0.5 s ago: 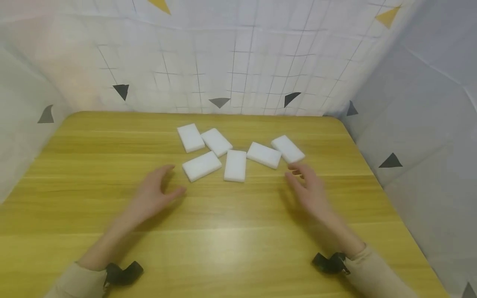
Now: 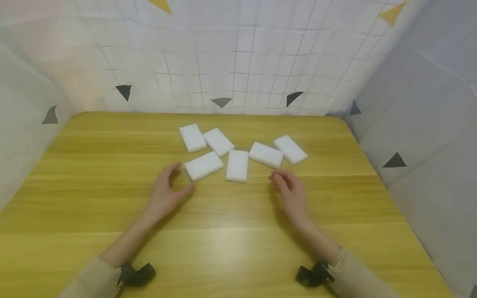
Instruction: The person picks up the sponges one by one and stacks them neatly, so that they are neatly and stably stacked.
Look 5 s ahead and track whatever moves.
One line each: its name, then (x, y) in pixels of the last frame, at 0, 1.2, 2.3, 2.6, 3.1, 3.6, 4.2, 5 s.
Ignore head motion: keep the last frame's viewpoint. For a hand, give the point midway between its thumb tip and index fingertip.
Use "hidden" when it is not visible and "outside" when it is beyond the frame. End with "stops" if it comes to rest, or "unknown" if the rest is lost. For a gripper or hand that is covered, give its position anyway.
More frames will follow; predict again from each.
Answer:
white rectangular sponge: (203, 166) (205, 171) (220, 192) (221, 192) stops
left hand: (192, 174) (195, 176) (210, 194) (211, 195) stops
right hand: (279, 175) (243, 188) (243, 193) stops

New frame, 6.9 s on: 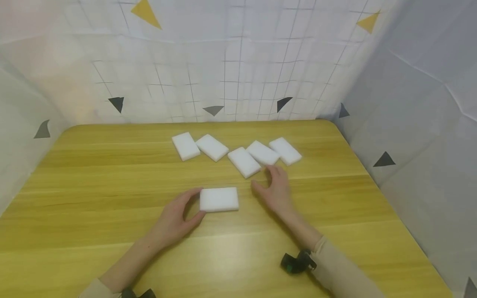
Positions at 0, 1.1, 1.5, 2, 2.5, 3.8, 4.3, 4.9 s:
white rectangular sponge: (285, 151) (285, 151) (285, 151) (287, 148) (286, 148) (288, 147) (291, 145) (292, 143)
right hand: (263, 177) (291, 160) (298, 158) (299, 159) (300, 160) (299, 158) (301, 157) (303, 156)

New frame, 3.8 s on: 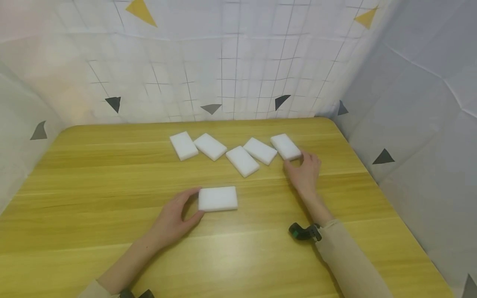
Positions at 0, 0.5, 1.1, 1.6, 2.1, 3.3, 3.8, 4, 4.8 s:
white rectangular sponge: (285, 147) (288, 145) (289, 143) (289, 141) (283, 141) (249, 153) (233, 166) (228, 171) (217, 187)
right hand: (298, 156) (300, 156) (302, 154) (302, 153) (297, 152) (268, 162) (255, 173) (251, 176) (241, 189)

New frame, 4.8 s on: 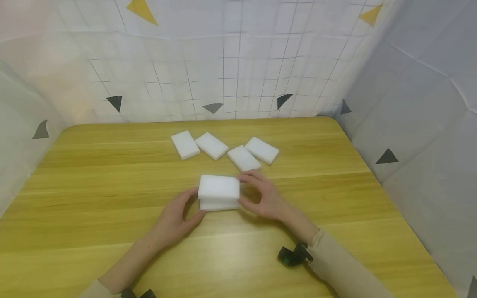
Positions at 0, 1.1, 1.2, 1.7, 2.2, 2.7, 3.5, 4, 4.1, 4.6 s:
white rectangular sponge: (218, 187) (217, 192) (217, 193) (218, 196) stops
right hand: (242, 189) (240, 194) (240, 194) (240, 195) (240, 196) (240, 196) (245, 183) (278, 158) (283, 156) (293, 153)

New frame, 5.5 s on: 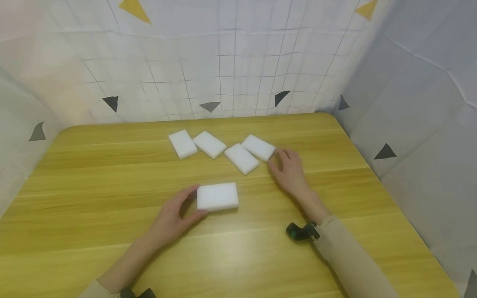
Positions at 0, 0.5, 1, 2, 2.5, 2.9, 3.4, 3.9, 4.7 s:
white rectangular sponge: (241, 158) (241, 158) (242, 162) (245, 179) stops

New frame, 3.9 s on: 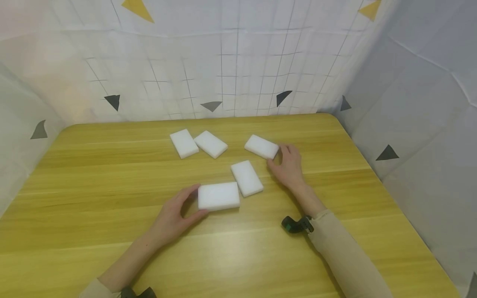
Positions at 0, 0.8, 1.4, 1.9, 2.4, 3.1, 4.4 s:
white rectangular sponge: (262, 147) (259, 148) (265, 144) (266, 145) (262, 150) (258, 154) (234, 172)
right hand: (279, 153) (275, 154) (280, 152) (280, 155) (278, 160) (275, 163) (255, 178)

